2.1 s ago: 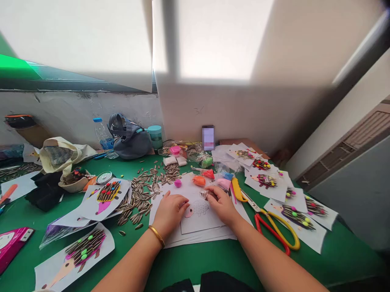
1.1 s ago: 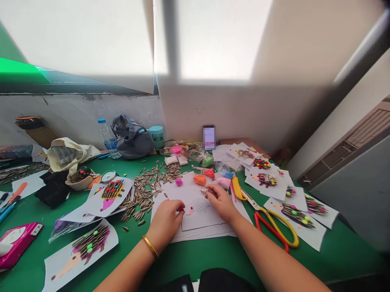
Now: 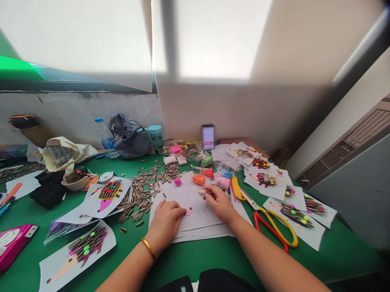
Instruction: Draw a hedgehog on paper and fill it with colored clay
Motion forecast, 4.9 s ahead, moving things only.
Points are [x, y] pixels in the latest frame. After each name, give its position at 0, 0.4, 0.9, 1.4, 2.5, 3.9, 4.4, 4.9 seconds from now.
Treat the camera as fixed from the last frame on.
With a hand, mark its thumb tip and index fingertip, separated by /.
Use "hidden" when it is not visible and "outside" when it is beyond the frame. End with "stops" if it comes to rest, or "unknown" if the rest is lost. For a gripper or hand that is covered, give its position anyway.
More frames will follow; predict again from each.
orange clay in clear plastic bag: [199, 179] [199, 179] [199, 179] [199, 179] [199, 179] [192, 189] [195, 198] [196, 203]
brown clay in clear plastic bag: [204, 193] [204, 194] [204, 194] [204, 194] [219, 182] stops
left hand: [181, 213]/[188, 214] [178, 215]/[187, 213] [178, 214]/[187, 209] [186, 222]/[192, 209] [198, 209]/[200, 203] [181, 193]/[184, 188] [190, 199]/[194, 194] [196, 206]/[197, 204]
right hand: [206, 195]/[203, 190] [206, 195]/[202, 190] [206, 194]/[202, 191] [206, 195]/[202, 190] [199, 205]/[195, 196] [194, 191]/[193, 190] [195, 201]/[194, 202] [193, 207]/[196, 203]

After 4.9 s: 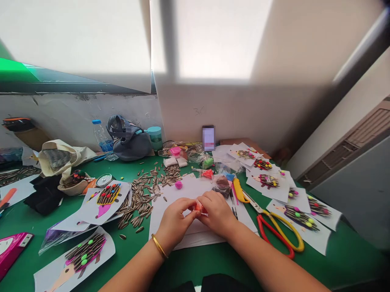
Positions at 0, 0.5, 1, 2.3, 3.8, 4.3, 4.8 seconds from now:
left hand: [199, 211]/[199, 209] [199, 213]/[198, 207] [192, 209]/[197, 203] [195, 211]/[196, 208] [194, 211]/[194, 213] [193, 209]/[192, 209] [192, 206]/[191, 208]

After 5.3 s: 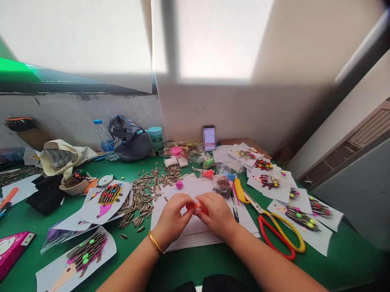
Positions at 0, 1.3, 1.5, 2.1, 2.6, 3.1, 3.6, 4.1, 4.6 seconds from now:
orange clay in clear plastic bag: [200, 207] [201, 203] [201, 206] [201, 208] [199, 206] [198, 207] [197, 205] [197, 184] [191, 179]
small lump of orange clay: hidden [185, 200] [187, 204] [186, 208] [186, 201] [184, 199] [183, 197] [184, 196] [183, 191]
left hand: [195, 208]/[195, 208] [190, 200]/[189, 198] [195, 207]/[194, 204] [194, 207]/[192, 209] [188, 197]/[190, 197] [191, 202]/[191, 208] [184, 195]/[189, 196] [186, 195]/[184, 184] [183, 193]/[183, 188]
right hand: [194, 210]/[195, 201] [196, 206]/[197, 204] [195, 207]/[196, 204] [194, 208]/[196, 205] [195, 207]/[195, 210] [193, 209]/[194, 209] [193, 209]/[194, 207] [202, 189]/[195, 180] [200, 180]/[193, 177]

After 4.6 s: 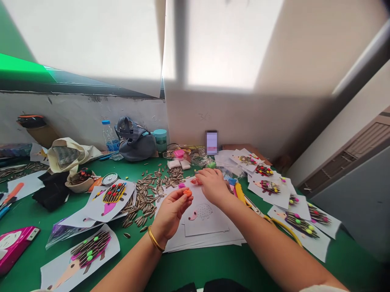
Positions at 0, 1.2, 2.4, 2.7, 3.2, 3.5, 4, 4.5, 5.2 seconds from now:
small lump of orange clay: [188, 192] [197, 209] hidden hidden hidden hidden hidden hidden [183, 217]
left hand: [188, 194]/[187, 189] [199, 203]/[195, 195] [177, 191]/[196, 189] [178, 192]/[203, 194] [176, 193]/[203, 191] [165, 191]/[192, 185] [164, 191]/[190, 184] [164, 190]/[188, 183] [169, 191]/[193, 187]
right hand: [203, 183]/[196, 179] [197, 214]/[196, 205] [179, 259]/[180, 210] [184, 247]/[184, 201] [183, 257]/[181, 207] [178, 281]/[170, 225] [177, 283]/[169, 228] [180, 282]/[171, 227] [186, 256]/[179, 214]

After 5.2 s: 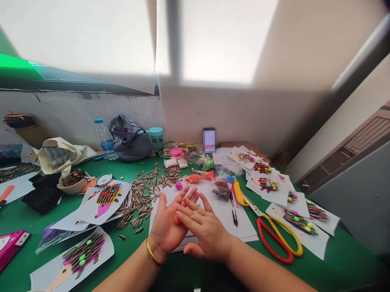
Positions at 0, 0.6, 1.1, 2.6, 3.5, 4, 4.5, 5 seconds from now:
small lump of orange clay: [177, 219] [176, 220] [175, 220] [182, 196] [195, 204] [195, 203] [194, 205] [181, 192]
left hand: [164, 192]/[189, 187] [163, 191]/[186, 186] [161, 191]/[185, 185] [183, 194]/[183, 195] [197, 205]/[196, 201] [195, 205]/[195, 201] [197, 206]/[197, 204] [186, 195]/[186, 192]
right hand: [180, 260]/[174, 216] [178, 258]/[172, 221] [180, 251]/[173, 223] [209, 197]/[203, 188] [196, 207]/[196, 208] [195, 207]/[193, 209] [192, 208]/[191, 211] [196, 197]/[192, 185]

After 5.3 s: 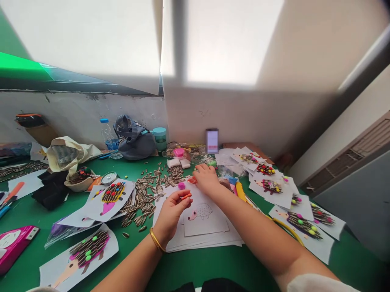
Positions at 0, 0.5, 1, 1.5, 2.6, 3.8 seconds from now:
orange clay in clear plastic bag: [193, 180] [198, 199] [205, 204] [200, 203] [201, 208] [201, 209]
small lump of orange clay: [184, 193] [186, 198] [188, 197] [188, 203] hidden hidden
left hand: [192, 198]/[189, 192] [193, 198]/[195, 194] [191, 200]/[193, 195] [196, 204]/[193, 203] [194, 205]/[187, 206] [190, 202]/[190, 204]
right hand: [197, 178]/[194, 176] [197, 204]/[193, 198] [201, 204]/[200, 212] [201, 206]/[195, 208] [198, 213]/[198, 205] [198, 211]/[197, 207]

